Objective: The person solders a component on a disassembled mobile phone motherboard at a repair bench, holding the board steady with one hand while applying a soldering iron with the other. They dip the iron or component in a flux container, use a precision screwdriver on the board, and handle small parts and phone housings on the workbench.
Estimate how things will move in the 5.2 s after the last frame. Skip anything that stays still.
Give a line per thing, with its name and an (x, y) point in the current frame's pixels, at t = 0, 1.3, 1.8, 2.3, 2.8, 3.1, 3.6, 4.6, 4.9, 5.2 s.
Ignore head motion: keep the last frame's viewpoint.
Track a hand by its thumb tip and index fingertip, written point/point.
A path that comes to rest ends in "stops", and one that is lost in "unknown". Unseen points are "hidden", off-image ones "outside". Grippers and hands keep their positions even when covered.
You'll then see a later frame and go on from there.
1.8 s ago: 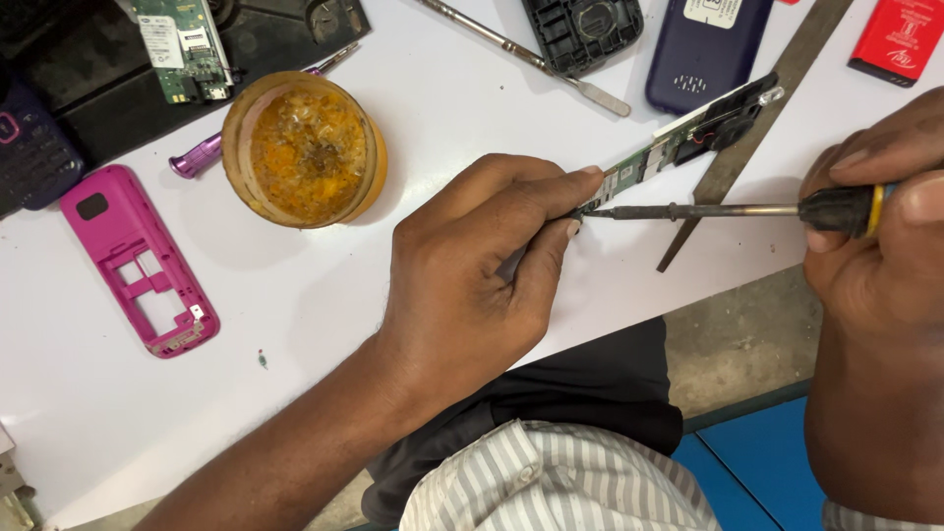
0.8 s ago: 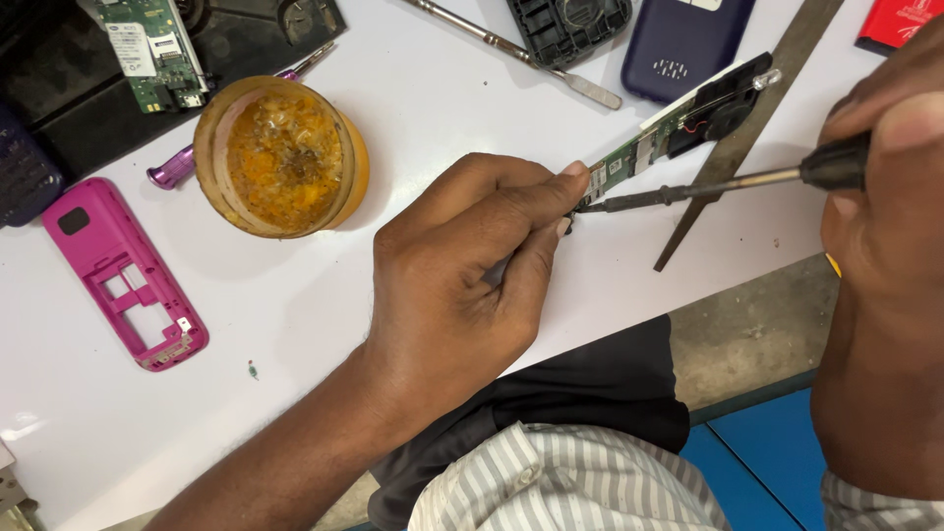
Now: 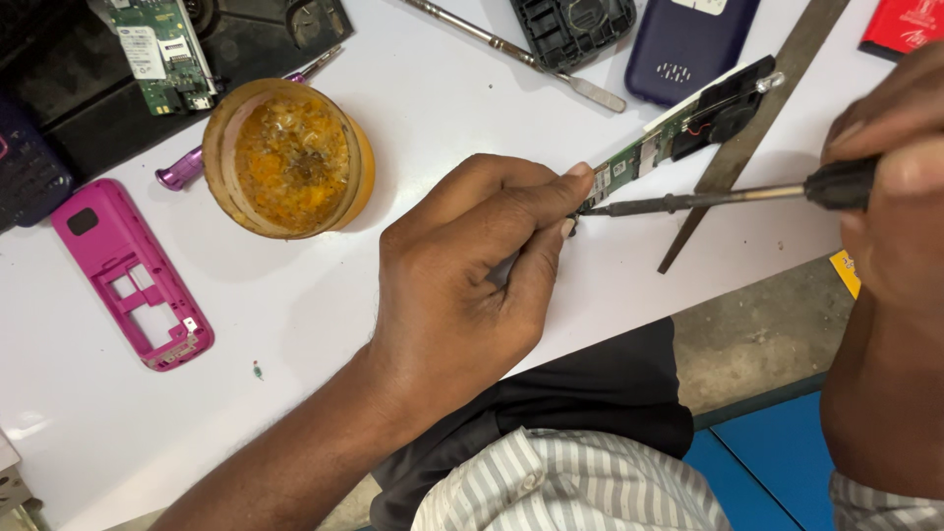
blue and yellow soldering iron: (841, 186) (830, 186) (819, 190) (815, 184) (805, 191) (843, 202) (840, 196) (828, 159) (821, 189) (809, 192)
right hand: (841, 178)/(836, 138) (838, 210)/(859, 151) (832, 222)/(863, 144) (830, 211)/(854, 142) (831, 225)/(844, 150) (863, 233)/(847, 180) (846, 221)/(834, 178) (843, 192)/(832, 165) (817, 206)/(812, 160) (812, 224)/(838, 152)

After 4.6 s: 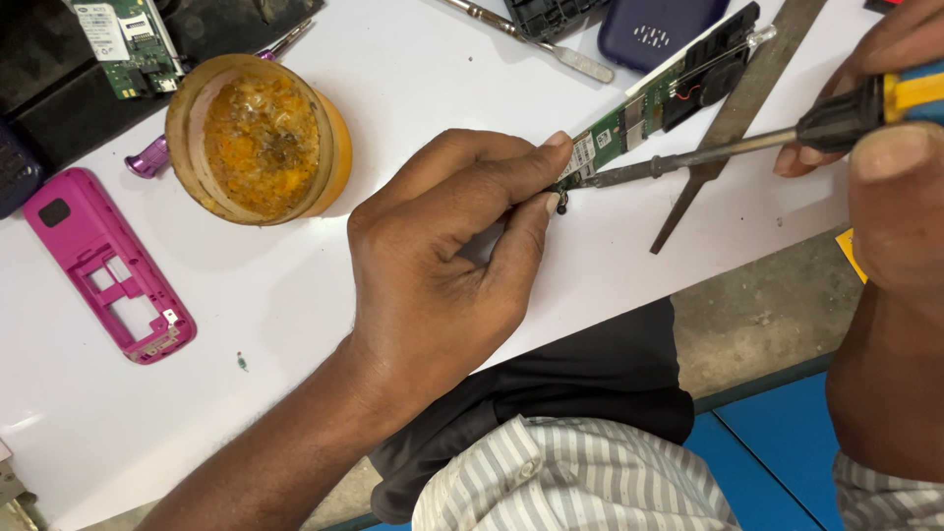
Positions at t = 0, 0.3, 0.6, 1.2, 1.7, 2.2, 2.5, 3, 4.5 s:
blue and yellow soldering iron: (838, 122) (830, 157) (817, 157) (851, 161) (862, 159) (840, 147) (876, 146) (933, 112) (824, 254)
green phone motherboard with black speaker: (646, 109) (648, 108) (647, 111) (639, 106) (640, 104) (640, 106) (638, 108) (623, 104) (624, 183)
tiny component with wire leads: (562, 205) (563, 204) (564, 206) (560, 200) (557, 200) (559, 201) (559, 203) (548, 192) hidden
left hand: (550, 195)/(566, 153) (549, 194)/(566, 156) (550, 197)/(567, 160) (541, 195)/(559, 148) (541, 196)/(555, 149) (545, 192)/(557, 155) (541, 195)/(559, 148) (523, 184)/(523, 115) (531, 249)/(523, 236)
right hand: (854, 157)/(842, 130) (826, 175)/(821, 126) (820, 192)/(848, 112) (854, 190)/(859, 148) (868, 190)/(874, 138) (857, 171)/(870, 119) (907, 171)/(881, 106) (898, 127)/(870, 129) (860, 271)/(894, 216)

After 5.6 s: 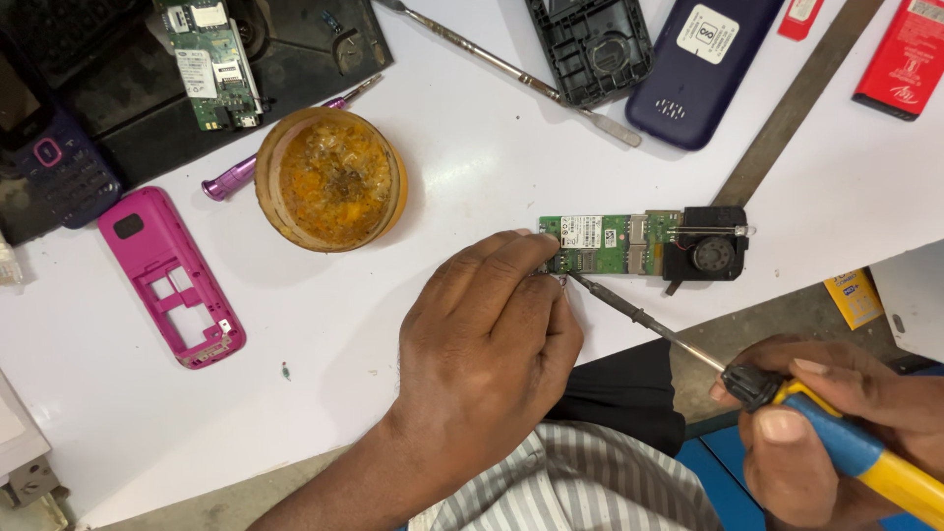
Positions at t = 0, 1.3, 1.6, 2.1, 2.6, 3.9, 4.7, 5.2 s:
blue and yellow soldering iron: (749, 385) (897, 348) (888, 290) (907, 205) outside (936, 225) outside (868, 293)
tiny component with wire leads: (562, 279) (516, 314) (572, 326) (751, 342) (775, 327) (747, 339) (648, 282) (623, 275)
left hand: (558, 298)/(551, 292) (503, 336)/(493, 327) (552, 340)/(553, 330) (716, 327)/(722, 336) (727, 339)/(732, 313) (707, 341)/(707, 341) (625, 302)/(625, 274) (598, 289)/(589, 254)
right hand: (814, 371)/(750, 398) outside/(909, 344) outside/(923, 280) (761, 344)/outside (795, 339)/outside (772, 343)/outside outside outside/(863, 295)

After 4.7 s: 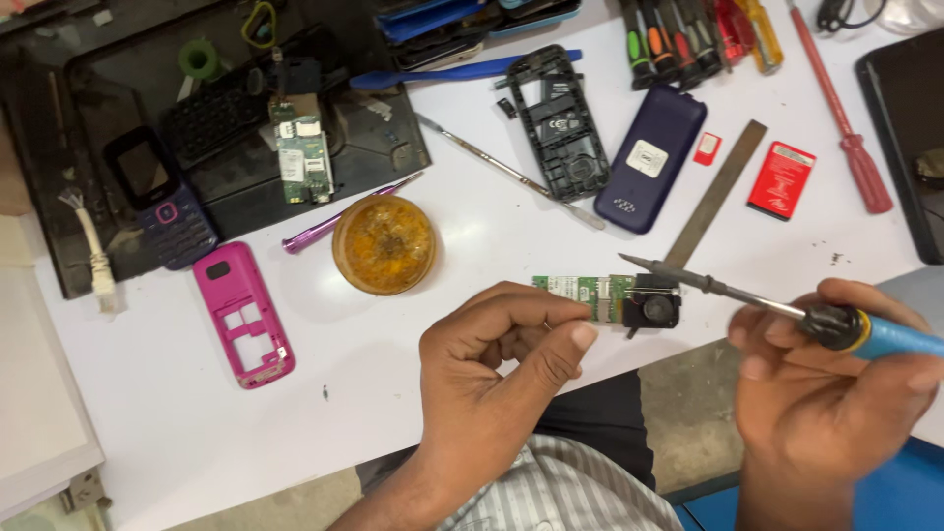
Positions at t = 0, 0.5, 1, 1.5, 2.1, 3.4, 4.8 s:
blue and yellow soldering iron: (833, 326) (757, 342) (760, 338) (758, 336) (758, 335) (769, 347) (688, 385)
tiny component with wire leads: (596, 322) (580, 316) (590, 317) (594, 315) (596, 314) (526, 319) (524, 332)
left hand: (582, 333)/(583, 316) (565, 324)/(560, 302) (579, 329)/(571, 302) (582, 326)/(573, 304) (590, 324)/(577, 307) (521, 337)/(512, 321) (520, 344)/(513, 335)
right hand: (929, 378)/(822, 315) (822, 353)/(753, 343) (833, 346)/(752, 337) (831, 341)/(752, 336) (831, 339)/(751, 332) (841, 368)/(773, 344) (696, 403)/(722, 362)

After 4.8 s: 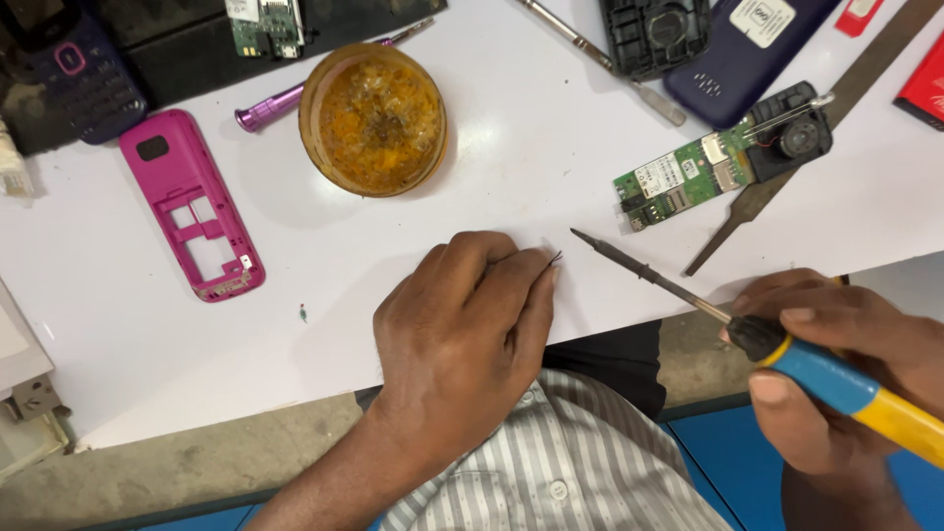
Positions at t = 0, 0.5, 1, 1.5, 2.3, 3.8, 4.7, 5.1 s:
blue and yellow soldering iron: (757, 338) (737, 360) (738, 362) (730, 367) (724, 376) (753, 341) (844, 308) (885, 263)
tiny component with wire leads: (556, 258) (556, 252) (558, 250) (559, 250) (557, 246) (559, 249) (559, 252) (622, 294)
left hand: (549, 273)/(542, 261) (550, 271)/(540, 270) (549, 267)/(543, 266) (551, 271)/(541, 266) (544, 257)/(526, 252) (538, 255)/(519, 258) (543, 276)/(539, 266) (577, 303)/(566, 297)
right hand: (764, 360)/(811, 314) (736, 390)/(781, 348) (738, 396)/(781, 350) (736, 398)/(765, 354) (731, 424)/(745, 377) (762, 370)/(784, 325) (869, 358)/(868, 306) (895, 241)/(813, 202)

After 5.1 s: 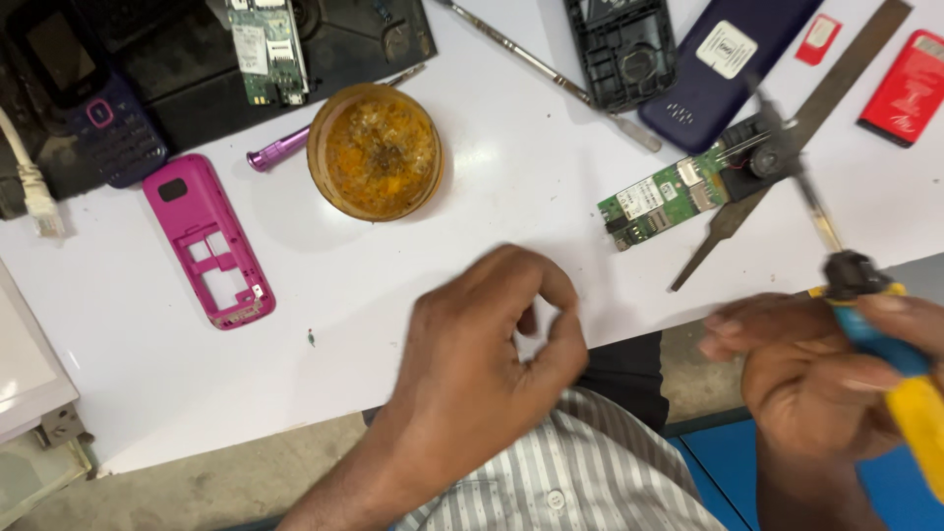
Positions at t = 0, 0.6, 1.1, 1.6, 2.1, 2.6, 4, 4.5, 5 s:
blue and yellow soldering iron: (854, 277) (818, 261) (802, 269) (824, 251) (847, 249) (840, 244) (806, 243) (830, 228) (841, 232)
tiny component with wire leads: (607, 315) (730, 396) (748, 404) (741, 376) (730, 371) (715, 361) (695, 349) hidden hidden
left hand: (566, 324)/(555, 319) (701, 397)/(634, 332) (718, 402)/(660, 336) (721, 382)/(658, 326) (707, 383)/(648, 326) (692, 375)/(635, 319) (680, 369)/(675, 356) (479, 269)/(483, 254) (384, 133)/(373, 137)
right hand: (859, 257)/(787, 220) (762, 368)/(860, 302) (779, 388)/(847, 306) (754, 394)/(852, 297) (762, 375)/(869, 293) (750, 358)/(856, 285) (714, 339)/(819, 290) (753, 332)/(831, 287) (766, 324)/(839, 288)

